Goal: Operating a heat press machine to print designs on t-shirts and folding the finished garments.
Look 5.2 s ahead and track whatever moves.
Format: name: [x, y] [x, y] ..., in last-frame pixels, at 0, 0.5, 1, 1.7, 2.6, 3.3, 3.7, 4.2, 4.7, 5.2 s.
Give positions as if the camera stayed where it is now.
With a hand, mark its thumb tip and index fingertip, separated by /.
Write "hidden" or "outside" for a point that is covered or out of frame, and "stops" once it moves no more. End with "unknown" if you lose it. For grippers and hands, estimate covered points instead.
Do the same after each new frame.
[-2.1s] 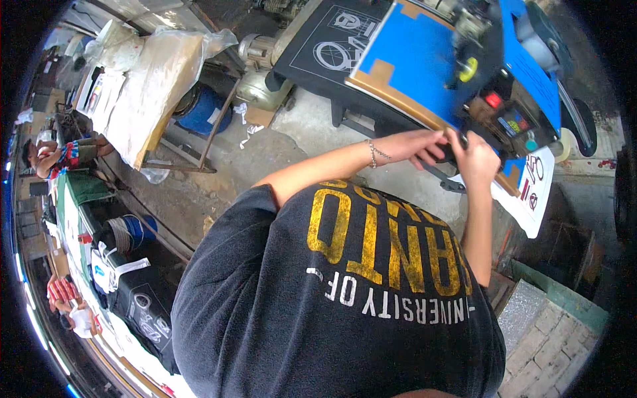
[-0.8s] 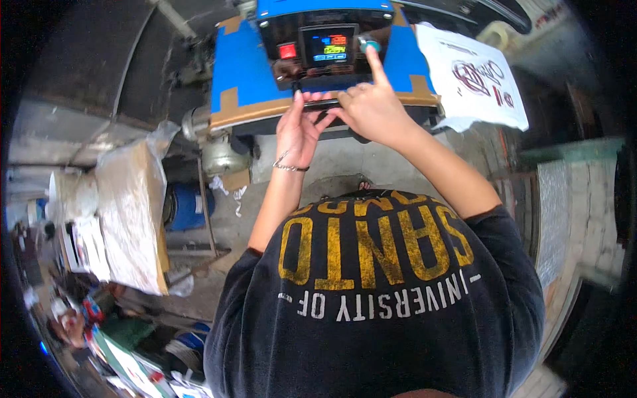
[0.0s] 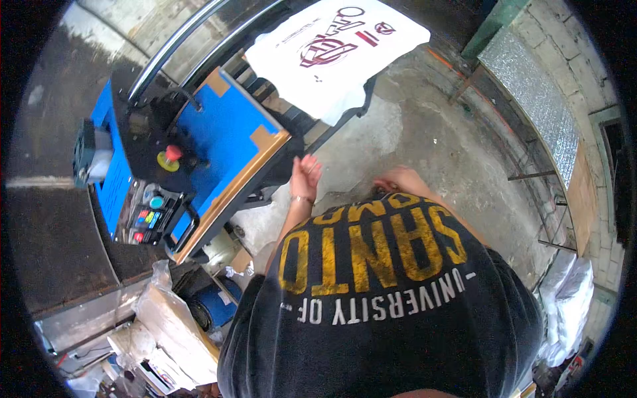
white t-shirt with maroon print: [333, 50] [347, 48] outside [569, 263] [558, 357] hidden [541, 362] [537, 353] [534, 355] [531, 353]
left hand: [292, 158]/[306, 154] [309, 94]/[314, 101] outside [610, 253]/[600, 260] [587, 328]/[586, 327] unknown
right hand: [382, 186]/[379, 182] [454, 162]/[452, 159] [540, 105]/[542, 99] [538, 258]/[542, 262] outside unknown

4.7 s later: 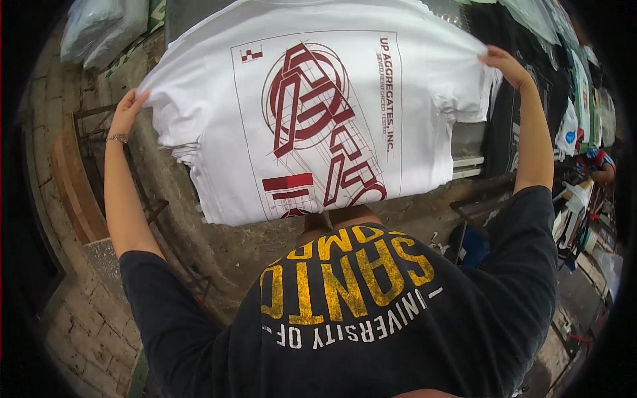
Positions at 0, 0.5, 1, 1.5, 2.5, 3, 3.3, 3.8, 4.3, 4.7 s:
white t-shirt with maroon print: [318, 114] [323, 116] [319, 131] [318, 131] [339, 116] [334, 98] [337, 99] [325, 108] [328, 120] [348, 130]
stack of white printed t-shirts: hidden hidden hidden hidden [335, 127] [334, 113] [336, 114] [327, 118] [325, 127] [340, 137]
left hand: [149, 93]/[150, 92] [154, 141]/[149, 141] [237, 212]/[231, 210] [237, 207]/[234, 205] [200, 106]/[180, 102] [421, 55]/[420, 31] [418, 43]/[417, 20] [373, 60]/[368, 35] [359, 37]/[343, 43] [455, 48]/[432, 45]
right hand: [481, 55]/[479, 52] [480, 82]/[490, 83] [426, 176]/[431, 177] [427, 169]/[431, 167] [477, 112]/[481, 107] [475, 93]/[464, 84] [471, 82]/[465, 68] [420, 108]/[422, 87] [423, 138]/[436, 121] [469, 84]/[462, 66]

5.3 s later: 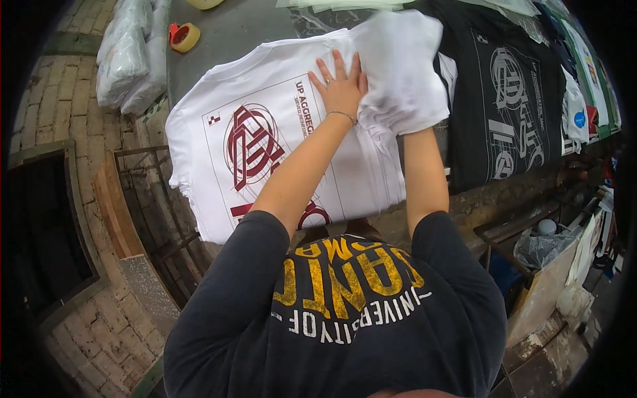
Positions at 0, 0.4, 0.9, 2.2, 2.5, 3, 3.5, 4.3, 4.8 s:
white t-shirt with maroon print: [279, 144] [272, 142] [274, 148] [258, 156] [246, 158] [242, 165] [226, 171] [243, 171] [246, 168]
stack of white printed t-shirts: [284, 149] [276, 147] [278, 155] [255, 165] [246, 167] [241, 173] [228, 180] [244, 179] [246, 176]
left hand: [368, 78]/[357, 57] [311, 108]/[300, 87] [331, 95]/[326, 70] [201, 194]/[210, 190] [206, 164]/[218, 161] [182, 144]/[194, 134] [211, 141]/[202, 119] [173, 172]/[164, 152] [206, 187]/[178, 175]
right hand: [365, 83]/[366, 59] [296, 92]/[297, 65] [306, 138]/[309, 111] [245, 145]/[235, 123] [204, 145]/[194, 130] [187, 143]/[178, 126] [192, 144]/[194, 116] [194, 127]/[203, 124] [220, 123]/[220, 121]

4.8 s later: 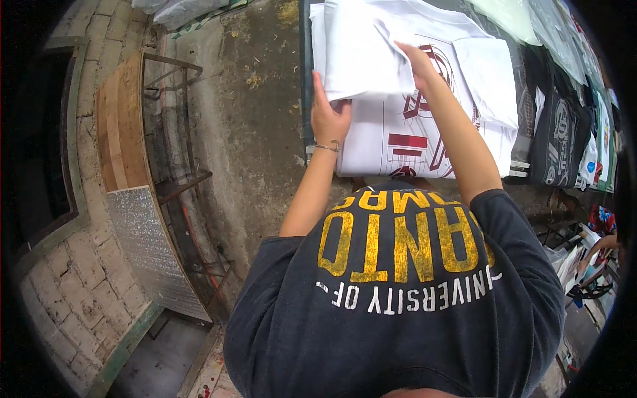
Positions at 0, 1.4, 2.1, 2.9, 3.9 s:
white t-shirt with maroon print: [418, 99] [420, 101] [423, 98] [429, 110] [410, 142]
stack of white printed t-shirts: [413, 107] [413, 107] [422, 105] [426, 119] [410, 155]
left hand: [345, 102]/[314, 73] [381, 33]/[372, 12] [405, 60]/[393, 34] [324, 141]/[292, 132] [299, 170]/[318, 156]
right hand: [392, 44]/[382, 42] [339, 78]/[339, 63] [467, 98]/[471, 85] [500, 161]/[507, 170] [472, 214]/[470, 203]

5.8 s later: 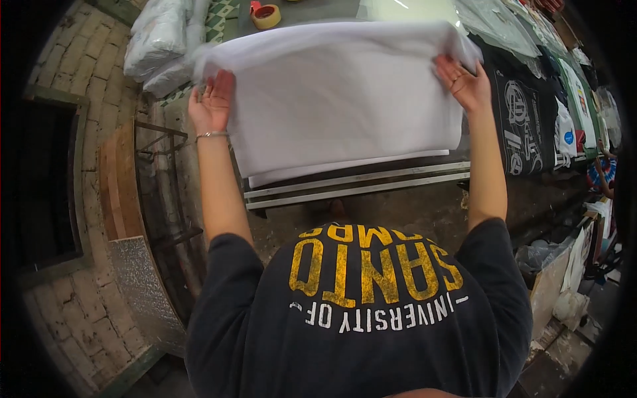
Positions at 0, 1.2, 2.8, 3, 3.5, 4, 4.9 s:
white t-shirt with maroon print: [343, 99] [336, 110] [385, 107] stops
stack of white printed t-shirts: [343, 109] [336, 119] [384, 110] stops
black t-shirt with gray print: [520, 124] [520, 124] [518, 126] [531, 132] [579, 206] hidden hidden
left hand: [197, 85]/[210, 76] [234, 113]/[243, 131] [470, 150]/[466, 149] [513, 129]/[510, 140] [570, 233]/[569, 229] [568, 335]/[569, 342] unknown
right hand: [472, 58]/[449, 57] [440, 90]/[438, 105] [497, 170]/[497, 172] [525, 180]/[522, 179] [558, 241]/[577, 236] unknown

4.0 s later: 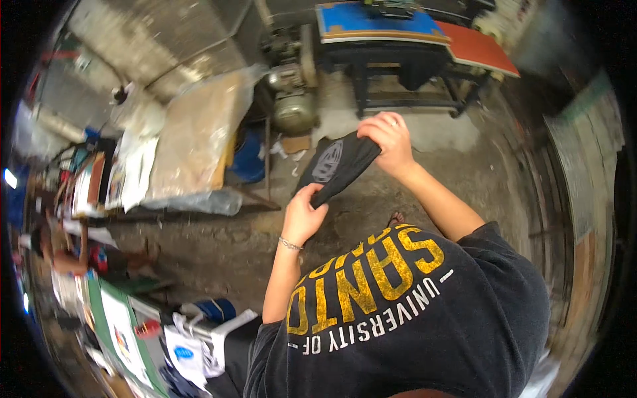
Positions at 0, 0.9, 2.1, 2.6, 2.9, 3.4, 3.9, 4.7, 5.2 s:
black t-shirt with gray print: [336, 164] [474, 32] [447, 1] [415, 21] [407, 15] [420, 22] [412, 40] [411, 30] [402, 32]
left hand: [324, 207]/[322, 190] [463, 44]/[464, 52] outside outside outside [378, 31]/[377, 35] [377, 64]/[377, 67] [394, 54]/[394, 58] [398, 60]/[399, 61]
right hand: [363, 145]/[360, 137] [494, 58]/[492, 53] [472, 16]/[467, 10] unknown

